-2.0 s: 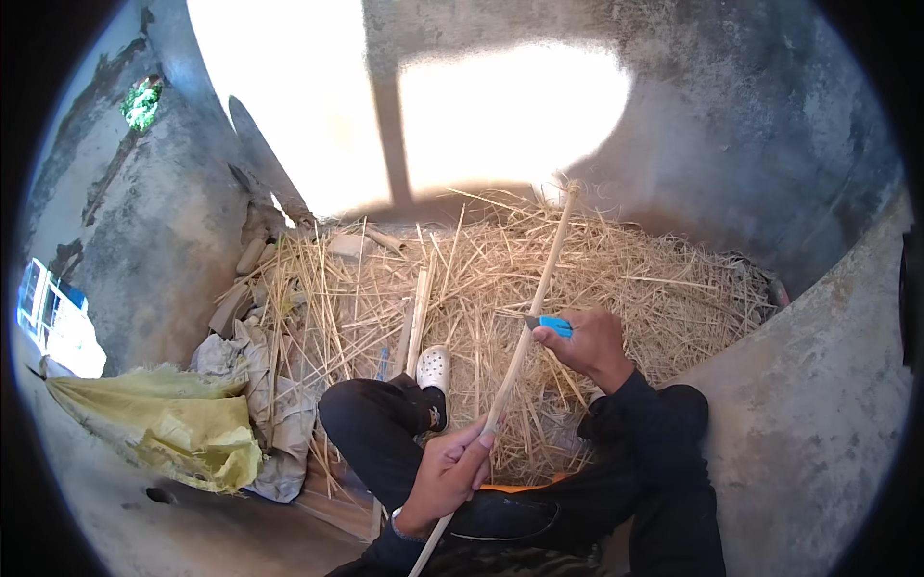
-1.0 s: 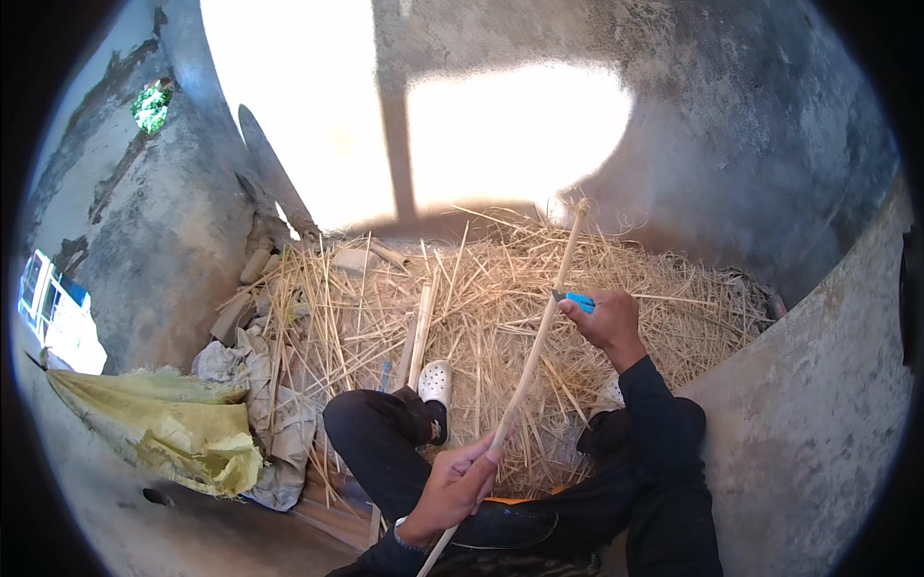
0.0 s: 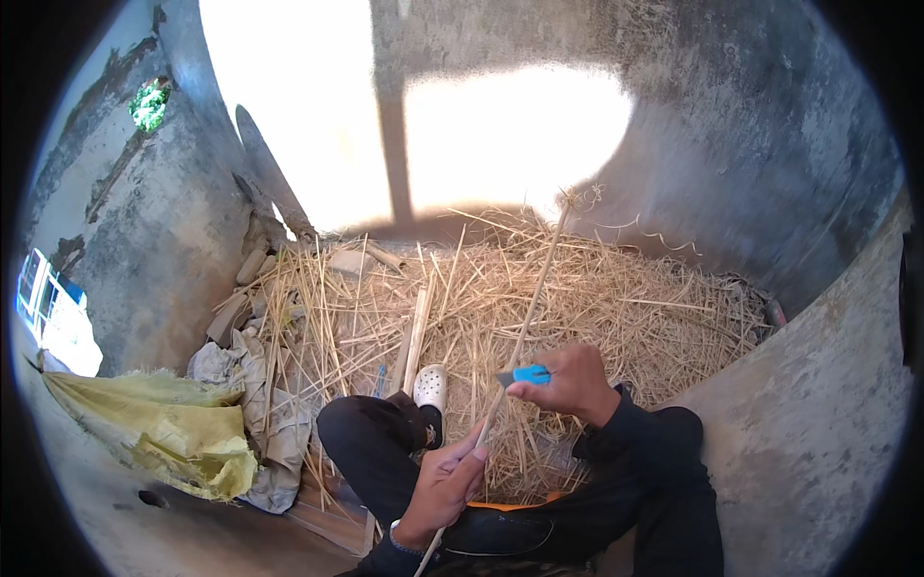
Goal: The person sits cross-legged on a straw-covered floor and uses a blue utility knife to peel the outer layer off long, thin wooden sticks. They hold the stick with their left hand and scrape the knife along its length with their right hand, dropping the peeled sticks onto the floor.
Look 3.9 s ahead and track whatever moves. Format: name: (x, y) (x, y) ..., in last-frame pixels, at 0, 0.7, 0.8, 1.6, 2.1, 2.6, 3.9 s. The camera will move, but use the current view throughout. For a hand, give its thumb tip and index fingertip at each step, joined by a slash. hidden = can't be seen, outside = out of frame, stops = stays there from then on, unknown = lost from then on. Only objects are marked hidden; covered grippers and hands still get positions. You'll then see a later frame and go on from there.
blue utility knife: (528, 375) (546, 339) (534, 378) (519, 400) (528, 368) (542, 345) (542, 343)
left hand: (482, 452)/(491, 419) (485, 460)/(492, 430) (488, 457)/(495, 427) (486, 451)/(483, 415) (473, 451)/(470, 415) (479, 460)/(477, 427) (484, 456)/(480, 426)
right hand: (507, 395)/(545, 380) (525, 352)/(560, 354) (518, 385)/(554, 374) (504, 414)/(550, 393) (506, 384)/(550, 380) (523, 359)/(562, 361) (520, 356)/(561, 357)

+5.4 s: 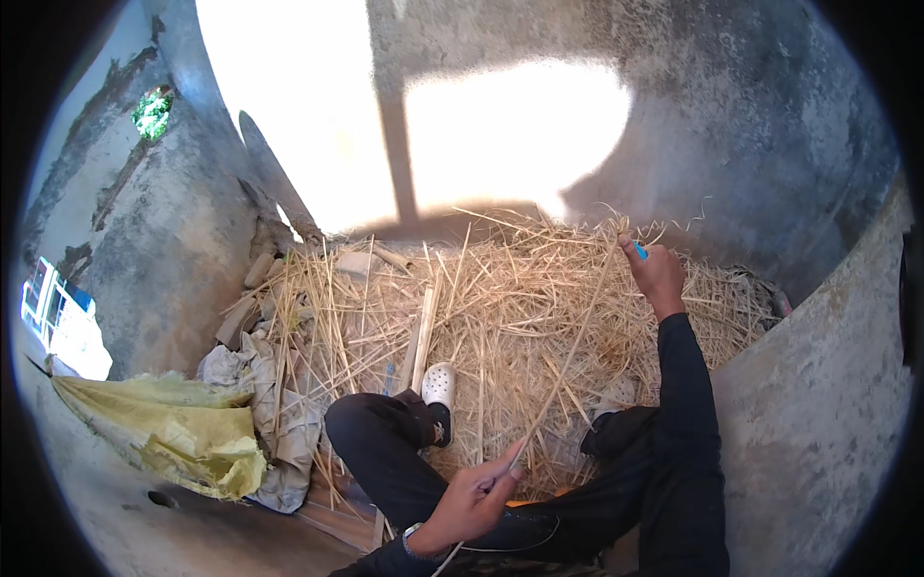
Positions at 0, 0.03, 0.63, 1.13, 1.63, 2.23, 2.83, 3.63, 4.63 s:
long thin wooden stick: (549, 404) (547, 403) (502, 385) (512, 385) (539, 406) (507, 383) (515, 392) (519, 388) (502, 374)
blue utility knife: (638, 250) (638, 251) (530, 371) (535, 377) (636, 264) (526, 394) (557, 323) (557, 343) (520, 395)
left hand: (516, 472)/(520, 440) (516, 469)/(521, 438) (481, 441)/(492, 414) (491, 450)/(496, 421) (505, 466)/(520, 444) (481, 449)/(496, 423) (493, 459)/(503, 430) (492, 472)/(495, 439) (469, 430)/(498, 421)
right hand: (619, 238)/(641, 274) (620, 238)/(641, 275) (510, 389)/(551, 377) (515, 386)/(558, 381) (610, 249)/(631, 286) (507, 411)/(551, 398) (536, 334)/(565, 345) (538, 350)/(569, 353) (505, 415)/(551, 395)

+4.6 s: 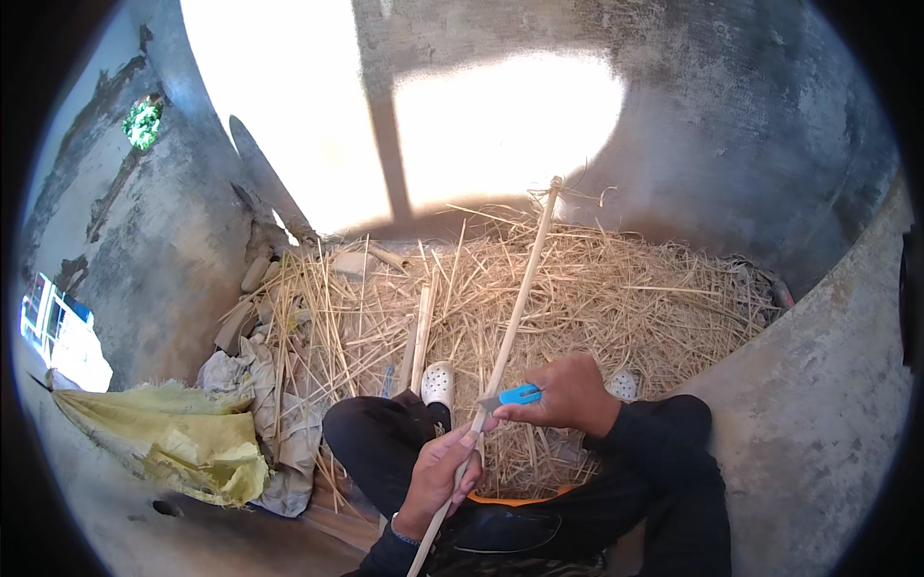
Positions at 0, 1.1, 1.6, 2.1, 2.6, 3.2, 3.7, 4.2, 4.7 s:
long thin wooden stick: (497, 375) (494, 377) (494, 385) (504, 391) (540, 399) (490, 386) (496, 385) (521, 396) (503, 377)
blue utility knife: (515, 395) (524, 370) (529, 358) (550, 327) (630, 245) (529, 344) (536, 337) (592, 261) (520, 393)
left hand: (465, 433)/(494, 423) (466, 440)/(493, 436) (469, 443)/(495, 441) (476, 454)/(501, 446) (502, 473)/(524, 464) (472, 443)/(489, 433) (477, 445)/(495, 432) (493, 471)/(509, 452) (479, 447)/(494, 428)
right hand: (501, 416)/(547, 394) (507, 384)/(555, 372) (507, 379)/(550, 372) (527, 342)/(570, 338) (609, 234)/(634, 268) (509, 361)/(549, 353) (514, 354)/(551, 353) (573, 259)/(605, 285) (503, 413)/(549, 393)

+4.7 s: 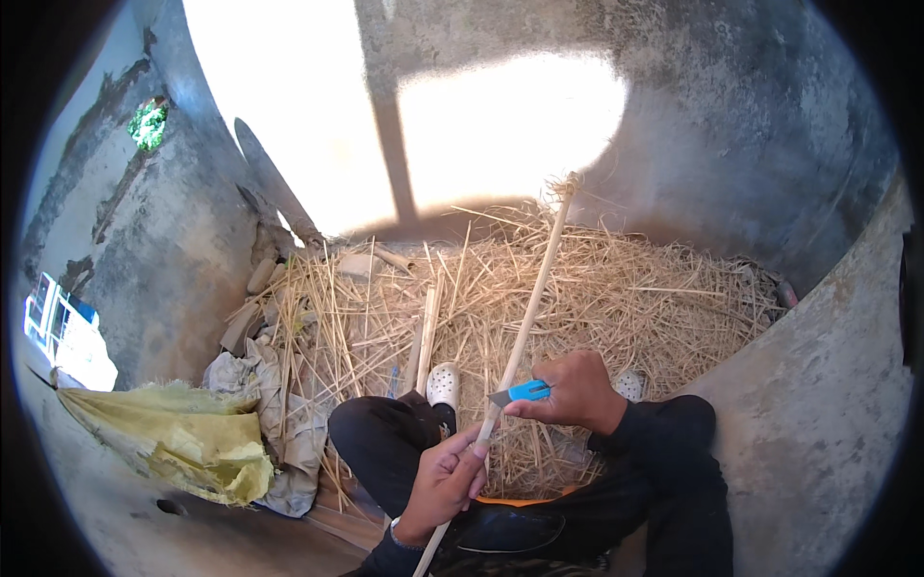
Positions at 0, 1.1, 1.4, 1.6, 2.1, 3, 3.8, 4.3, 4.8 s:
long thin wooden stick: (508, 376) (508, 384) (509, 390) (511, 388) (531, 390) (501, 375) (504, 379) (526, 388) (502, 379)
blue utility knife: (525, 392) (543, 362) (560, 322) (555, 339) (621, 263) (529, 385) (544, 355) (594, 274) (569, 308)
left hand: (484, 446)/(499, 427) (483, 459)/(501, 439) (484, 460)/(501, 441) (486, 464)/(500, 442) (494, 466)/(509, 441) (474, 448)/(487, 418) (477, 457)/(487, 424) (491, 477)/(498, 441) (478, 450)/(484, 419)
right hand: (508, 412)/(554, 392) (525, 373)/(561, 369) (537, 331)/(573, 341) (535, 349)/(567, 348) (597, 252)/(622, 284) (509, 406)/(558, 390) (525, 363)/(563, 362) (573, 275)/(599, 295) (548, 317)/(586, 324)

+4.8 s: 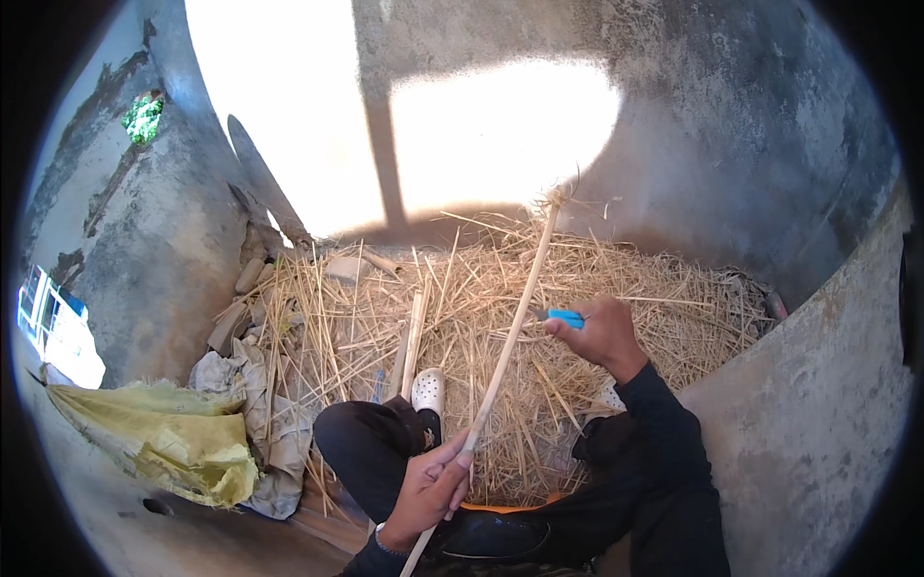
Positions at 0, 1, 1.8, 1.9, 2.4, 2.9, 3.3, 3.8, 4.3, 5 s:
long thin wooden stick: (494, 387) (502, 397) (507, 402) (496, 388) (492, 395) (499, 398) (521, 406) (520, 402) (516, 406) (490, 399)
blue utility knife: (563, 317) (543, 344) (563, 317) (528, 383) (531, 367) (553, 333) (604, 270) (583, 300) (570, 308) (518, 383)
left hand: (467, 457)/(474, 426) (476, 474)/(482, 436) (477, 481)/(481, 442) (471, 474)/(476, 437) (467, 478)/(470, 441) (468, 483)/(474, 444) (482, 498)/(489, 457) (482, 487)/(488, 450) (499, 439)/(515, 450) (485, 433)/(500, 435)
right hand: (542, 327)/(580, 334) (519, 358)/(551, 354) (543, 325)/(579, 339) (509, 396)/(551, 390) (511, 379)/(551, 375) (527, 346)/(565, 348) (585, 268)/(613, 293) (573, 298)/(588, 328) (546, 316)/(552, 335) (498, 397)/(540, 384)

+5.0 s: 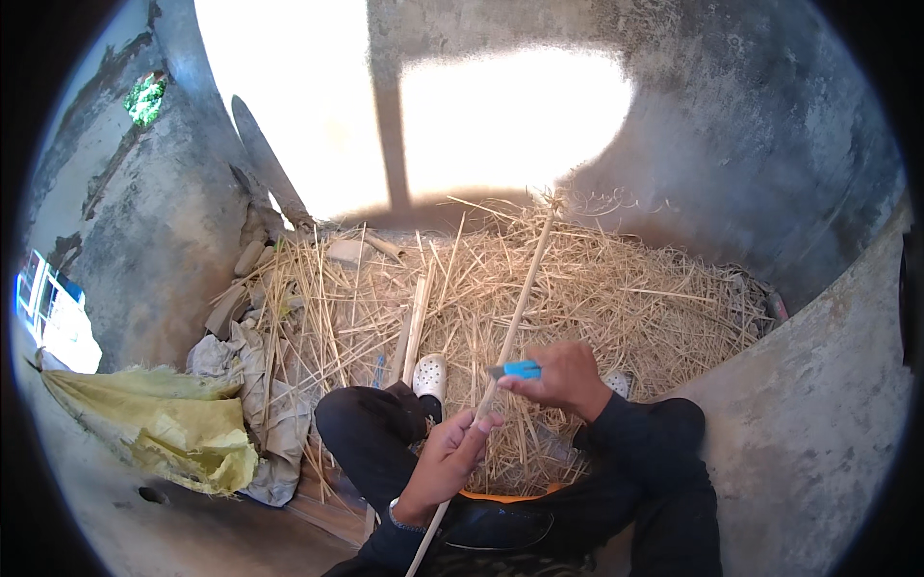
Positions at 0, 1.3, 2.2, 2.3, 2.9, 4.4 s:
long thin wooden stick: (492, 387) (525, 405) (496, 395) (495, 396) (493, 390) (503, 391)
blue utility knife: (520, 371) (598, 262) (524, 375) (535, 353) (526, 370) (535, 367)
left hand: (488, 421)/(503, 423) (505, 466)/(522, 457) (480, 447)/(499, 442) (479, 450)/(497, 445) (473, 449)/(495, 443) (478, 457)/(498, 440)
right hand: (500, 384)/(541, 372) (581, 258)/(605, 288) (509, 378)/(547, 371) (514, 361)/(550, 359) (513, 371)/(549, 369) (515, 381)/(558, 371)

